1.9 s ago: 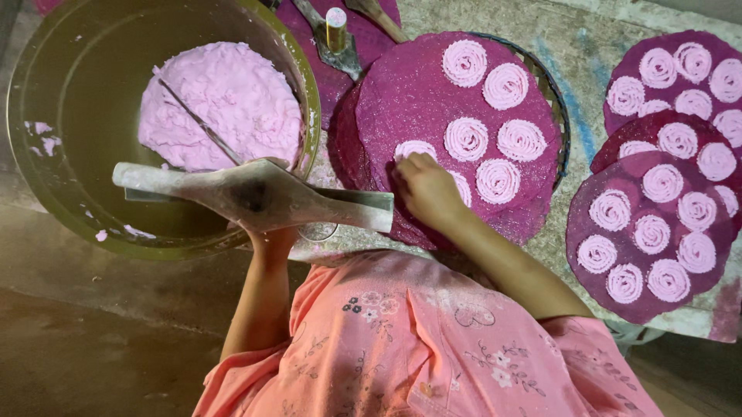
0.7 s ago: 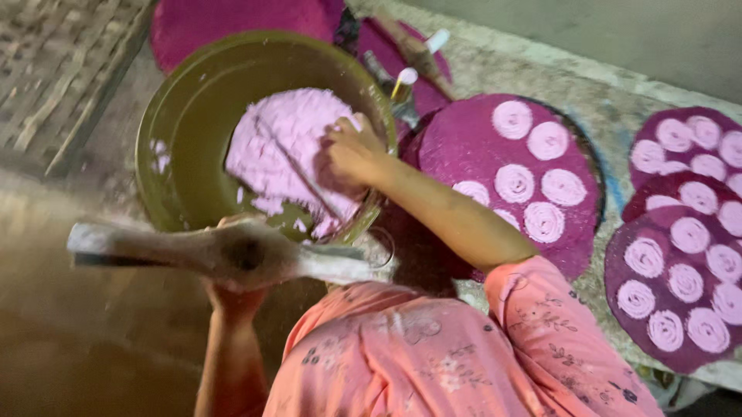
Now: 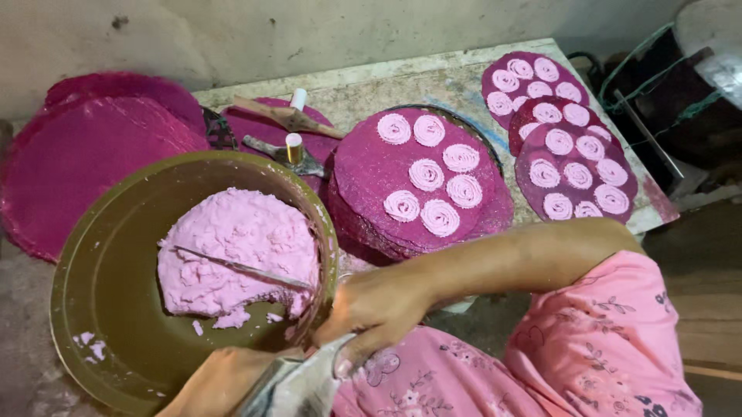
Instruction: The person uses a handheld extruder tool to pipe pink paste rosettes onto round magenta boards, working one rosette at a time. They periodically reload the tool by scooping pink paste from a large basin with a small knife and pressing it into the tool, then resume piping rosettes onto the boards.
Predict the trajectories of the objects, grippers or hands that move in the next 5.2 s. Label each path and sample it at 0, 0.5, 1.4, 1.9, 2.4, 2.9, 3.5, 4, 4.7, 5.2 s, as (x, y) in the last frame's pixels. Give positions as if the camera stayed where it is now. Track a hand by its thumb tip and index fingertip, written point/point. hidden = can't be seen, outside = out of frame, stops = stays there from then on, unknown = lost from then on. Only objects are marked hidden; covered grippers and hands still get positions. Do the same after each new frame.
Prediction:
wooden two-handled paste extruder with orange nozzle: (296, 388) (205, 330) (150, 312) (157, 320) (139, 345) (133, 351) (137, 353) (175, 331) (142, 327) (157, 298)
small metal knife: (243, 268) (243, 268) (243, 268) (237, 259) (232, 251) (238, 283) (306, 272) (311, 247) (189, 275) (215, 273)
left hand: (280, 390)/(285, 382) (200, 356)/(225, 348) (172, 300)/(126, 292) (170, 313)/(124, 302) (156, 317)/(90, 319) (149, 324)/(81, 328) (154, 325)/(84, 334) (192, 316)/(137, 307) (161, 310)/(112, 303) (166, 298)/(124, 283)
right hand: (346, 374)/(334, 354) (326, 214)/(309, 215) (237, 251)/(190, 240) (231, 291)/(175, 319) (252, 257)/(243, 244) (266, 258)/(245, 258) (327, 260)/(324, 257) (334, 238)/(321, 240) (263, 267)/(227, 255) (257, 276)/(226, 259)

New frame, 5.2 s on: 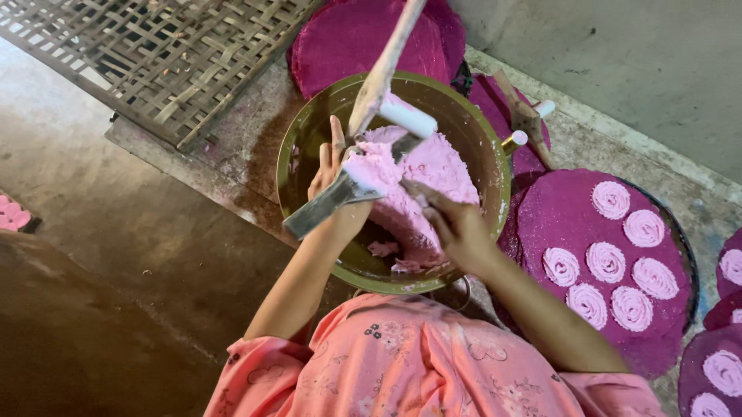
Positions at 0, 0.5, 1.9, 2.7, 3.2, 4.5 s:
wooden two-handled paste extruder with orange nozzle: (365, 171) (394, 200) (357, 178) (314, 164) (560, 319) outside
small metal knife: (408, 188) hidden (381, 173) (416, 222) (433, 244) (433, 244)
left hand: (368, 176)/(361, 146) (394, 197)/(395, 158) (365, 168)/(349, 137) (345, 191)/(338, 167) (534, 333)/(532, 300) (557, 271)/(543, 245)
right hand: (429, 214)/(420, 185) (435, 226)/(448, 219) (424, 216)/(407, 177) (420, 227)/(426, 191) (664, 368)/(688, 316) outside

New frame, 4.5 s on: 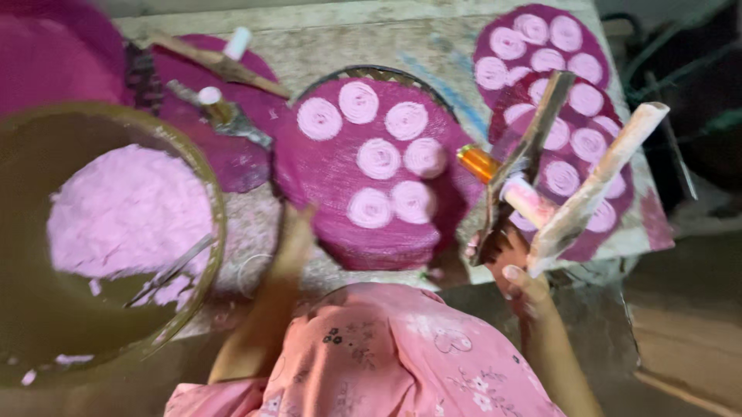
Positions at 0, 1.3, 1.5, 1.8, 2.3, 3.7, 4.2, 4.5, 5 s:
wooden two-handled paste extruder with orange nozzle: (519, 195) (350, 147) (359, 133) (338, 142) (333, 145) (415, 134) (359, 180) (343, 158) (321, 149)
left hand: (320, 192)/(306, 173) (239, 106)/(252, 92) (240, 93)/(258, 79) (213, 93)/(228, 87) (206, 97)/(222, 89) (252, 196)/(251, 187) (227, 120)/(266, 98) (218, 109)/(237, 110) (179, 93)/(207, 98)
right hand: (507, 274)/(500, 216) (398, 157)/(405, 194) (403, 146)/(414, 183) (384, 157)/(396, 195) (378, 160)/(396, 198) (464, 168)/(428, 155) (417, 182)/(410, 217) (383, 170)/(399, 190) (367, 167)/(384, 189)

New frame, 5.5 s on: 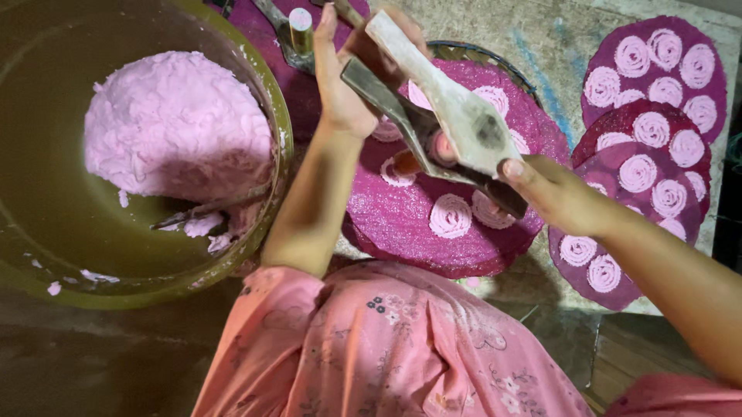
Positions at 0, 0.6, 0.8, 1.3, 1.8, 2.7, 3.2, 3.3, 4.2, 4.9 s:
wooden two-handled paste extruder with orange nozzle: (466, 139) (524, 124) (568, 142) (541, 186) (544, 198) (499, 162) (454, 145) (445, 147) (447, 127) (428, 132)
left hand: (327, 16)/(388, 36) (409, 185)/(412, 156) (370, 178)/(378, 165) (504, 259)/(542, 223) (498, 257)/(513, 259) (313, 158)/(299, 81) (342, 50)/(367, 63) (334, 53)/(358, 68) (318, 26)/(351, 47) (300, 23)/(334, 45)
right hand: (512, 162)/(495, 200) (595, 158)/(513, 166) (621, 182)/(513, 207) (555, 208)/(502, 258) (552, 219)/(492, 264) (575, 204)/(487, 190) (492, 167)/(490, 187) (480, 171)/(479, 198) (479, 153)/(489, 171) (461, 157)/(468, 183)

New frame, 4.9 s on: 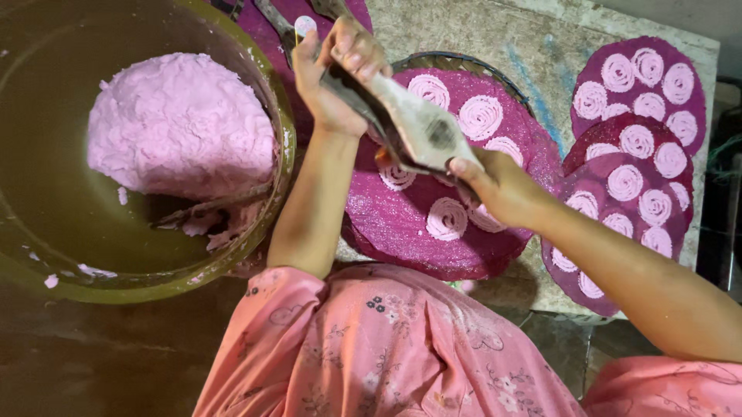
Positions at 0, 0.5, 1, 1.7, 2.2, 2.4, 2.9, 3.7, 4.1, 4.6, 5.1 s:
wooden two-handled paste extruder with orange nozzle: (427, 136) (468, 120) (474, 103) (532, 152) (454, 201) (457, 204) (446, 202) (441, 210) (434, 182) (466, 180) (483, 159)
left hand: (309, 29)/(340, 50) (359, 13)/(393, 31) (426, 125)/(435, 90) (370, 170)/(378, 161) (363, 124)/(409, 114) (340, 117)/(386, 139) (325, 119)/(366, 146) (316, 121)/(356, 149) (318, 86)/(354, 114) (360, 89)/(392, 115) (440, 196)/(448, 174)
right hand: (458, 160)/(464, 187) (498, 146)/(504, 167) (501, 131)/(492, 152) (572, 203)/(519, 174) (512, 219)/(483, 250) (492, 219)/(492, 258) (478, 220)/(476, 216) (478, 224)/(475, 236) (469, 200)/(462, 196) (501, 195)/(502, 210) (517, 185)/(512, 210)

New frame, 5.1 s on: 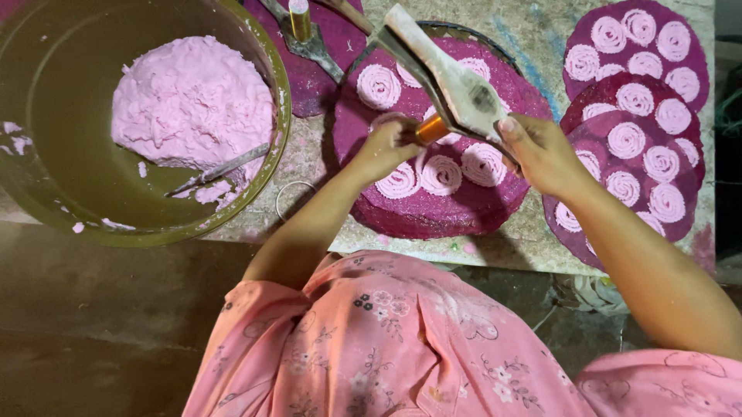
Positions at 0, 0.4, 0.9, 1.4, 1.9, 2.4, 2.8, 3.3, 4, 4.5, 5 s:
wooden two-handled paste extruder with orange nozzle: (470, 102) (493, 93) (501, 141) (531, 156) (538, 159) (510, 149) (476, 85) (464, 32) (279, 19) (275, 61) (275, 61)
left hand: (432, 145)/(439, 124) (416, 133)/(419, 120) (379, 168)/(378, 157) (373, 159)/(374, 146) (372, 162)/(372, 142) (363, 160)/(362, 139) (310, 201)/(310, 202) (203, 156)/(215, 153) (351, 154)/(336, 128) (351, 140)/(338, 131) (356, 104)/(347, 104)
right hand: (504, 121)/(504, 152) (531, 118)/(517, 154) (546, 180)/(498, 184) (564, 196)/(515, 199) (567, 198)/(518, 197) (542, 186)/(498, 185) (512, 119)/(464, 137) (489, 70)/(435, 95) (270, 19)/outside (508, 68)/(516, 59) (525, 75)/(531, 76)

